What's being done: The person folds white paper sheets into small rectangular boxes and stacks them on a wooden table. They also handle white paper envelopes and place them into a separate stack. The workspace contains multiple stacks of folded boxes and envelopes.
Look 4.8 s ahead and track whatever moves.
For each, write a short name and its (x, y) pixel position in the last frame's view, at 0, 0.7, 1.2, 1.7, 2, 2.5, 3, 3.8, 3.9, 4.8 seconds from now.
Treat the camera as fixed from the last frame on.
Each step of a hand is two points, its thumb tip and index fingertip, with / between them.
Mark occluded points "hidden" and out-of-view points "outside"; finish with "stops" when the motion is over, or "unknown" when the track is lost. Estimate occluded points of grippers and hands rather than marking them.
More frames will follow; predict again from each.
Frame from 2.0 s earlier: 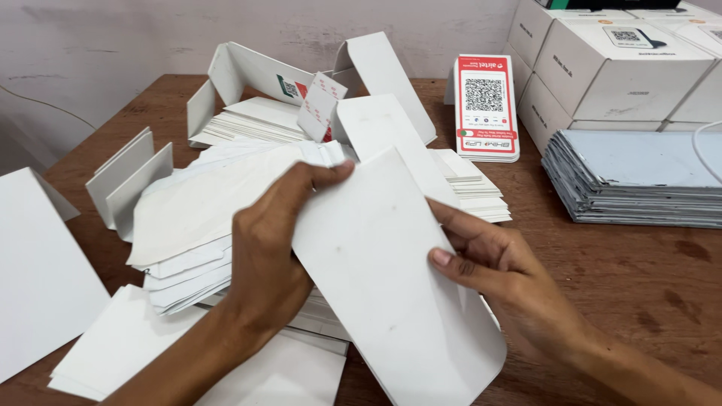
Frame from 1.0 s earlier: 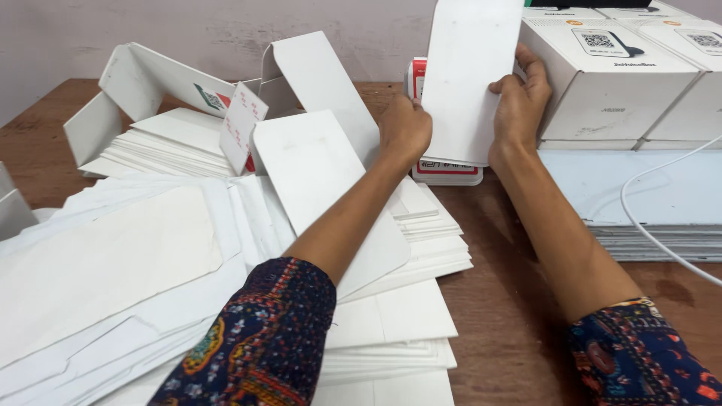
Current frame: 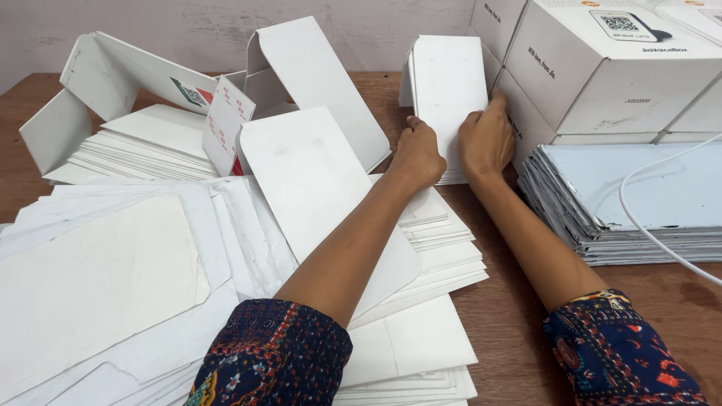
white folded card stand: (449, 101) (449, 99) (448, 98) (449, 97) (449, 98) (420, 100) stops
red Airtel QR stand: (227, 126) (227, 126) (227, 126) (227, 126) (227, 126) (227, 126) (222, 129) outside outside (16, 135)
white folded card stand: (144, 76) (144, 76) (144, 76) (144, 76) (144, 76) (144, 76) (144, 76) (144, 76) (144, 76) outside
left hand: (433, 163)/(403, 114) (438, 173)/(406, 117) (445, 180)/(407, 119) (436, 176)/(404, 119) (434, 175)/(403, 119) (426, 120)/(431, 112) (119, 189)/(121, 170) outside outside outside
right hand: (481, 116)/(496, 98) (487, 114)/(491, 95) (489, 126)/(492, 110) (497, 129)/(489, 112) (497, 129)/(488, 112) (425, 106)/(414, 94) (219, 150)/(214, 135) outside (178, 72)/(164, 45) (33, 265)/(24, 244)

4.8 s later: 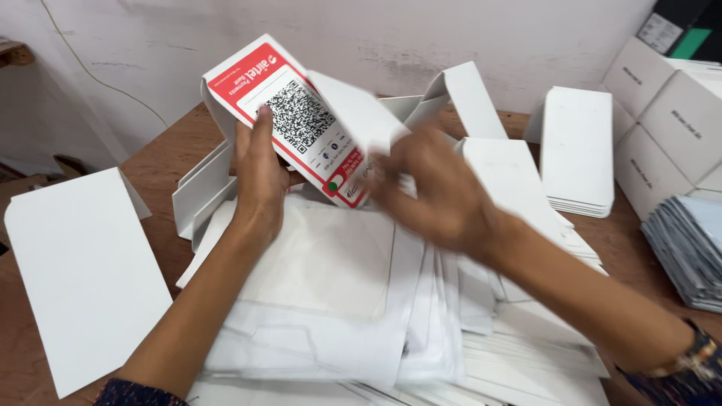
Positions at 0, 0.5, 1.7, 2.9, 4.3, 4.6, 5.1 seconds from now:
red Airtel QR stand: (293, 118) (432, 188) hidden hidden hidden hidden hidden
white folded card stand: (359, 116) (550, 122) (479, 231) (479, 259) (635, 132) (609, 121) (595, 116)
left hand: (266, 110)/(272, 103) (419, 153)/(430, 153) (426, 157)/(435, 149) (463, 182)/(456, 171) (627, 117)/(596, 72) (582, 139)/(571, 84) (560, 158)/(550, 105)
right hand: (370, 190)/(379, 175) (557, 213)/(576, 220) (450, 398)/(446, 386) (535, 315)/(536, 237) (674, 127)/(704, 84) (641, 128)/(664, 95) (619, 124)/(638, 101)

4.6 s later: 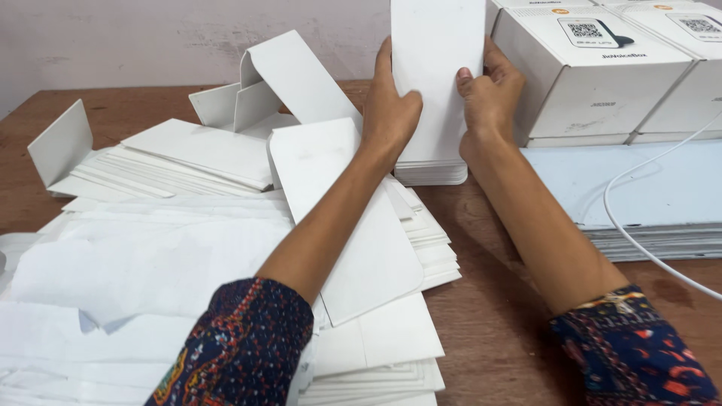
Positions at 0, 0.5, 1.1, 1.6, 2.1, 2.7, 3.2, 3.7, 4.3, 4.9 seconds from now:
white folded card stand: (438, 73) (428, 69) (419, 91) (422, 95) (420, 98) (416, 83) (415, 93) stops
white folded card stand: (333, 192) (333, 192) (333, 192) (333, 192) (333, 192) (333, 192) (209, 182) outside stops
white folded card stand: (302, 79) (302, 79) (302, 79) (302, 79) (302, 79) (302, 79) (302, 88) (242, 45) (180, 147) (136, 144)
white folded card stand: (259, 107) (259, 107) (259, 107) (259, 107) (259, 107) (259, 107) (259, 107) (259, 107) (269, 129) (284, 120)
left hand: (410, 100)/(385, 38) (400, 124)/(378, 66) (406, 139)/(382, 93) (398, 144)/(377, 107) (399, 156)/(376, 105) (387, 135)/(364, 105) (250, 123)/(233, 97) (137, 80)/(86, 61) (79, 132)/(111, 111) (30, 123)/(58, 98)
right hand: (462, 77)/(478, 35) (449, 76)/(461, 45) (449, 99)/(460, 77) (451, 120)/(461, 102) (453, 120)/(453, 101) (424, 122)/(427, 81) (313, 157)/(344, 93) (256, 134)/(274, 37) (294, 174)/(310, 158) (288, 145)/(316, 123)

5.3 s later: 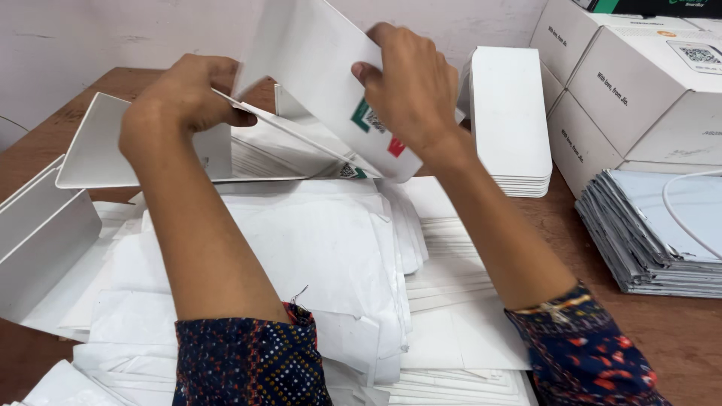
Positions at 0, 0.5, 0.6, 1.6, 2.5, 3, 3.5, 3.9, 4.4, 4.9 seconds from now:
white folded card stand: (288, 135) (203, 204) (203, 204) hidden hidden hidden hidden hidden hidden hidden
white folded card stand: (338, 85) (255, 92) (217, 97) (236, 217) stops
white folded card stand: (289, 104) (289, 104) (289, 104) (289, 104) (368, 74) (338, 303) (374, 353) (374, 355) outside outside
left hand: (253, 126)/(244, 76) (140, 177)/(114, 91) (105, 177)/(59, 89) (171, 104)/(80, 61) (257, 111)/(212, 46) (78, 69)/(75, 94) outside/(259, 246) outside/(253, 312) outside/(274, 338) unknown
right hand: (361, 71)/(374, 48) (331, 208)/(303, 154) (343, 237)/(338, 215) (267, 167)/(271, 152) (380, 3)/(380, 8) outside (428, 395)/outside (466, 357)/(425, 300) outside/(427, 260) outside/(586, 218)

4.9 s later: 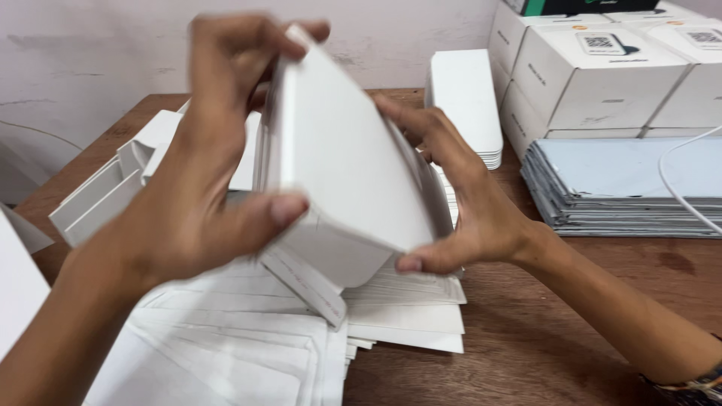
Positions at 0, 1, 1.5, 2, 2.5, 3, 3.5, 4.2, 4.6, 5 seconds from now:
white folded card stand: (243, 158) (243, 158) (243, 158) (243, 158) (243, 158) (243, 158) (248, 169) (278, 217) (251, 241) (260, 236)
white folded card stand: (350, 164) (472, 58) (453, 89) (451, 85) (454, 89) (437, 102) stops
white folded card stand with red-printed tape: (310, 288) (310, 288) (310, 288) (310, 288) (310, 288) (310, 288) (295, 278) (241, 165) (245, 228) (258, 235)
left hand: (317, 198)/(277, 34) (432, 131)/(432, 133) (440, 139)/(435, 133) (440, 139)/(433, 126) (431, 140)/(432, 124) (362, 107)/(357, 68) (205, 161)/(168, 143) (293, 253)/(172, 169) (317, 331)/(225, 179) (318, 289)/(250, 177)
right hand: (398, 268)/(391, 110) (435, 70)/(511, 43) (427, 99)/(485, 77) (423, 118)/(482, 82) (419, 124)/(483, 88) (377, 178)/(390, 136) (366, 314)/(317, 194) (344, 188)/(332, 96) (314, 275)/(315, 149) (341, 294)/(321, 164)

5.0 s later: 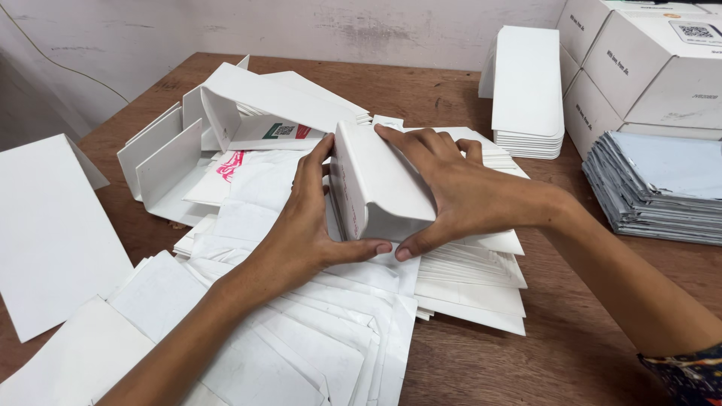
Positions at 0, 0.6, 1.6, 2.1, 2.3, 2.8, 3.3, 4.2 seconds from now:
white folded card stand with red-printed tape: (386, 180) (395, 187) (498, 108) (547, 50) (532, 55) (521, 62) (529, 64) (549, 60)
left hand: (387, 259)/(327, 139) (386, 265)/(328, 138) (439, 68)/(439, 41) (505, 92)/(492, 92) (499, 106)/(489, 98) (497, 122)/(487, 97) (519, 140)/(498, 104) (524, 139)/(501, 98)
right hand: (408, 267)/(394, 136) (438, 279)/(395, 139) (472, 130)/(511, 49) (511, 27)/(605, 1) (498, 56)/(579, 19) (487, 94)/(541, 58) (488, 95)/(547, 60) (500, 92)/(558, 73)

